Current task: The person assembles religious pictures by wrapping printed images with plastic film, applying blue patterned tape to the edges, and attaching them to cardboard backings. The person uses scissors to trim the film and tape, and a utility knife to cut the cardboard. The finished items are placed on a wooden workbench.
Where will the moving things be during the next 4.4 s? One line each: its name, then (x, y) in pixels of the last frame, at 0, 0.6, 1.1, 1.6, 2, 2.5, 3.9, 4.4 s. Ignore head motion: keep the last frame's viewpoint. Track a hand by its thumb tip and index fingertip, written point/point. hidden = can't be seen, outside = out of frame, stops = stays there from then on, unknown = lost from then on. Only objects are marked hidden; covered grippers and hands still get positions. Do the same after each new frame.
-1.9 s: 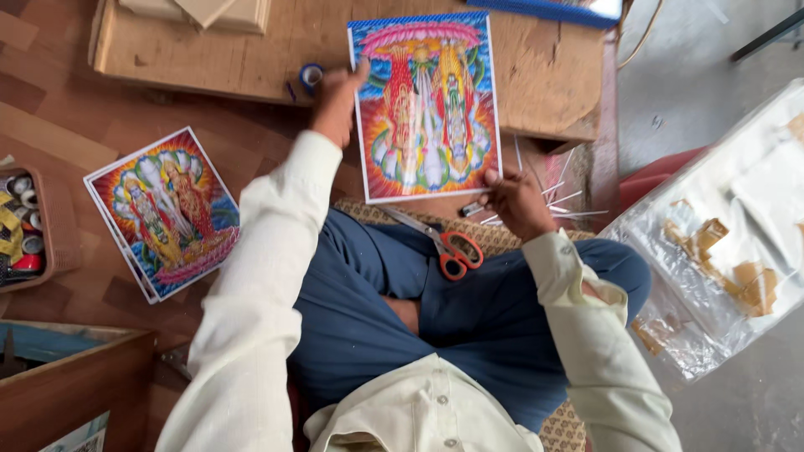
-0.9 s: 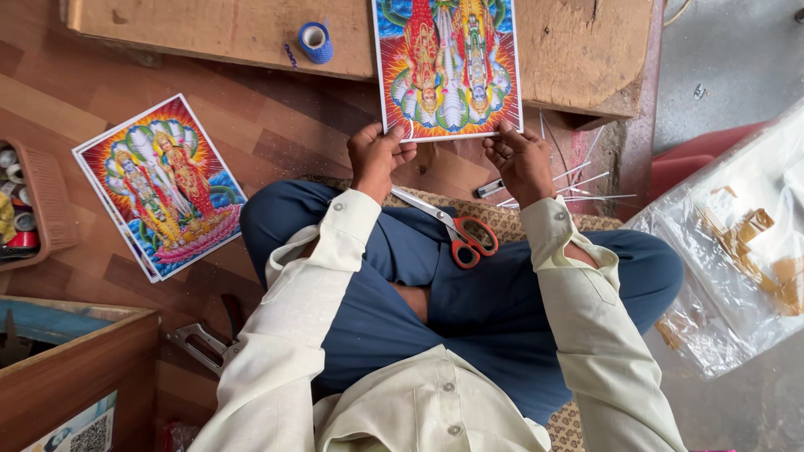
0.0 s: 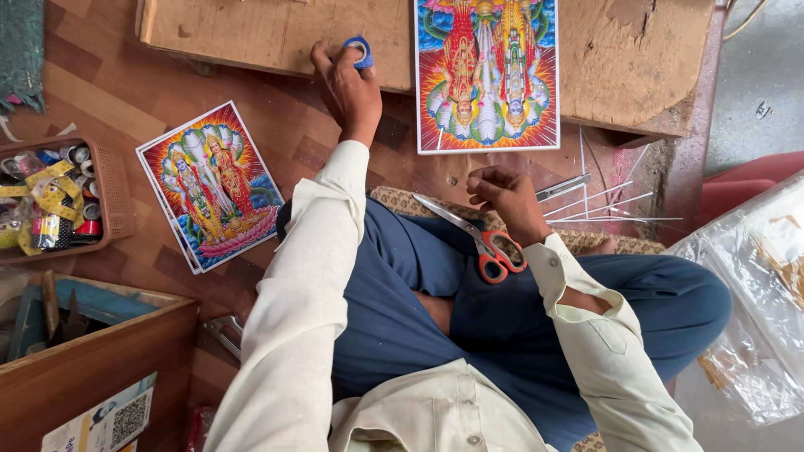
blue dotted tape roll: (358, 53) (470, 173) (473, 180) (392, 177) (390, 175) (390, 172) (407, 171) (409, 172)
left hand: (370, 66)/(360, 54) (465, 191)/(464, 172) (482, 197)/(468, 191) (425, 180)/(390, 184) (413, 168)/(404, 161) (413, 164)/(406, 160) (426, 161)/(418, 156) (424, 159)/(421, 158)
right hand: (474, 181)/(472, 179) (497, 175)/(487, 164) (489, 180)/(491, 182) (553, 163)/(553, 171) (555, 163)/(554, 171) (556, 161)/(552, 170) (568, 155)/(572, 147) (566, 154)/(569, 146)

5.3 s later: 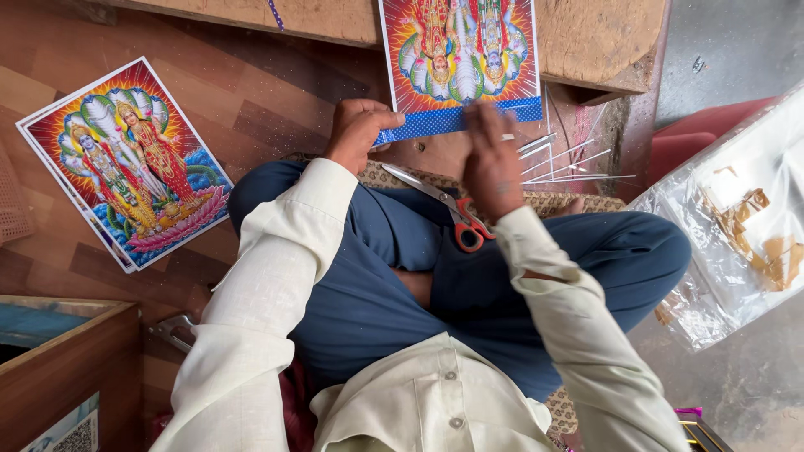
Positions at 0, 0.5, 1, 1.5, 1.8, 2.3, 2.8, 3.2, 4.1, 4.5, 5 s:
colorful deity picture with blue taped edges: (459, 30) (459, 30) (459, 30) (459, 30) (459, 30) (459, 30) (459, 30) (459, 30) (459, 15) (491, 36) (489, 55)
blue dotted tape roll: (378, 134) (382, 133) (393, 125) (387, 134) (384, 136) (383, 135) (383, 134) (380, 135) outside stops
orange-handled scissors: (452, 206) (454, 206) (454, 210) (417, 212) (412, 199) (413, 198) (412, 200) (460, 212) (443, 195) stops
left hand: (399, 118)/(395, 117) (399, 112)/(401, 111) (398, 111)/(386, 84) (393, 115)/(402, 79) (393, 116)/(403, 77) (392, 116)/(402, 78) (390, 116)/(401, 77) (385, 122)/(402, 79) outside (533, 35)/outside (428, 9)/outside
right hand: (478, 149)/(472, 105) (484, 187)/(489, 171) (463, 233)/(472, 204) (422, 225)/(406, 218) (410, 209)/(400, 195) (405, 212)/(400, 194) (405, 212)/(401, 195) (468, 244)/(468, 210) (437, 98)/(436, 87) (486, 151)/(494, 132) (555, 83)/(605, 13)

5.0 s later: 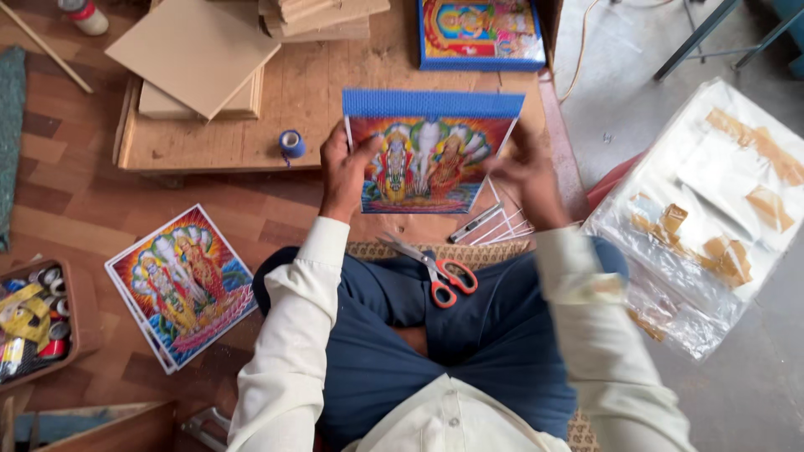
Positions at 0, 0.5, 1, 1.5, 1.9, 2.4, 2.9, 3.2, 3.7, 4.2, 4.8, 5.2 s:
colorful deity picture with blue taped edges: (427, 153) (417, 172) (419, 179) (425, 181) (423, 186) (422, 187) (428, 183) (423, 183) (419, 170) (421, 175) (420, 174) (414, 176)
left hand: (384, 138)/(378, 122) (383, 164)/(373, 152) (381, 160)/(373, 152) (408, 156)/(396, 134) (420, 156)/(426, 156) (419, 151)/(419, 155) (414, 154)/(411, 114) (377, 155)/(371, 147) (377, 139)/(376, 141) (373, 146)/(374, 152) (377, 148)/(378, 158) (380, 152)/(381, 161)
right hand: (488, 166)/(507, 118) (444, 182)/(465, 148) (452, 171)/(469, 145) (458, 174)/(462, 165) (449, 173)/(452, 166) (445, 173)/(448, 166) (473, 164)/(473, 158) (481, 163)/(481, 157) (489, 142)/(488, 142) (488, 149)/(488, 149) (497, 144)/(494, 145) (468, 162)/(479, 148)

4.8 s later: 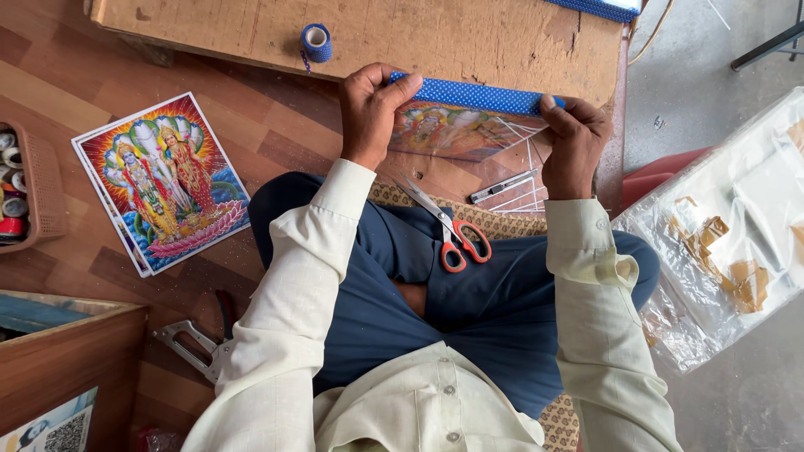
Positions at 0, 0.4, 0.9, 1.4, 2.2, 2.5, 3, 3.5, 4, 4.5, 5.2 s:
black and silver utility knife: (504, 186) (504, 186) (504, 186) (504, 186) (504, 186) (501, 201) (552, 183) (491, 99) (578, 75) (562, 170) (513, 162)
left hand: (415, 74)/(413, 86) (417, 80)/(415, 90) (411, 99)/(412, 106) (410, 93)/(410, 102) (402, 74)/(403, 81) (404, 77)/(401, 88) (409, 81)/(410, 94) (408, 107)/(407, 118) (410, 96)/(412, 105) (407, 77)/(407, 92) (408, 76)/(407, 89)
right hand: (550, 102)/(546, 102) (517, 117)/(536, 104) (451, 136)/(440, 115) (511, 132)/(497, 113) (537, 155)/(541, 145) (488, 192)/(482, 187) (545, 184)/(549, 176) (481, 140)/(466, 91) (554, 90)/(569, 63) (540, 151)/(557, 148) (498, 144)/(510, 123)

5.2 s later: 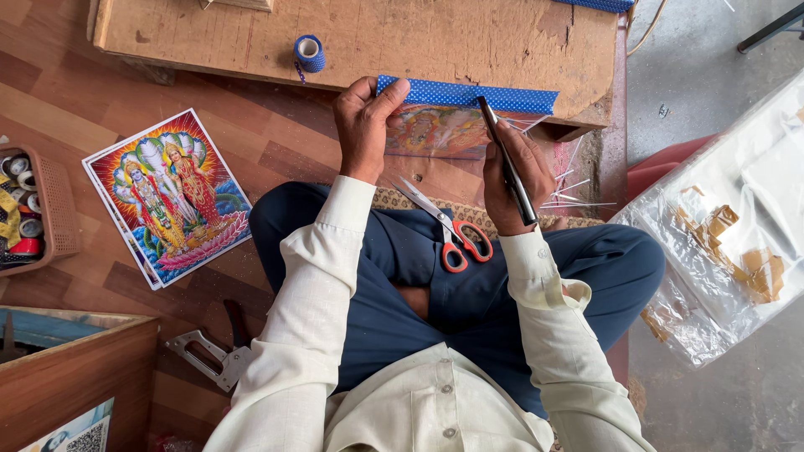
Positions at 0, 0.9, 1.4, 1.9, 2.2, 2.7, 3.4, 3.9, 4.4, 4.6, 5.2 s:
black and silver utility knife: (507, 161) (523, 154) (483, 172) (473, 173) (489, 155) (517, 187) (505, 177) stops
left hand: (402, 81)/(402, 93) (405, 86)/(406, 102) (409, 88)/(409, 101) (408, 93)/(410, 105) (406, 101)/(409, 109) (405, 94)/(408, 102) (408, 85)/(410, 93) (410, 86)/(408, 98) (405, 83)/(406, 94) (401, 87)/(397, 73) (490, 118)/(472, 83)
right hand: (495, 142)/(506, 121) (509, 129)/(517, 117) (482, 146)/(485, 138) (472, 153)/(473, 138) (489, 135)/(493, 117) (516, 162)/(513, 168) (444, 98)/(461, 103) (453, 94)/(462, 79) (445, 104)/(447, 99) (445, 101)/(446, 102) (525, 107)/(529, 110)

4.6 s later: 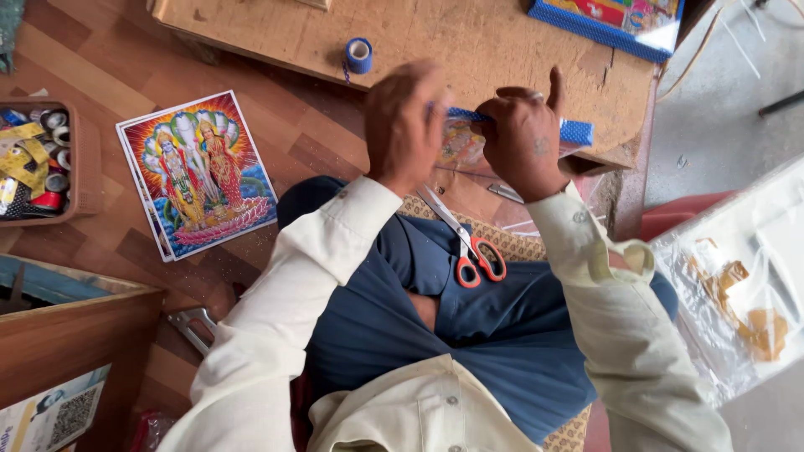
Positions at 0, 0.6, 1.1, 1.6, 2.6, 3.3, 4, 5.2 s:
left hand: (439, 101)/(437, 87) (519, 143)/(506, 107) (518, 123)/(490, 120) (524, 115)/(497, 112) (438, 104)/(427, 95) (448, 89)/(433, 79) (487, 114)/(501, 99) (518, 103)/(505, 103)
right hand: (478, 120)/(478, 122) (554, 138)/(556, 142) (559, 127)/(556, 137) (526, 148)/(535, 127) (556, 135)/(556, 128) (601, 133)/(589, 127) (491, 144)/(503, 114) (507, 134)/(530, 105)

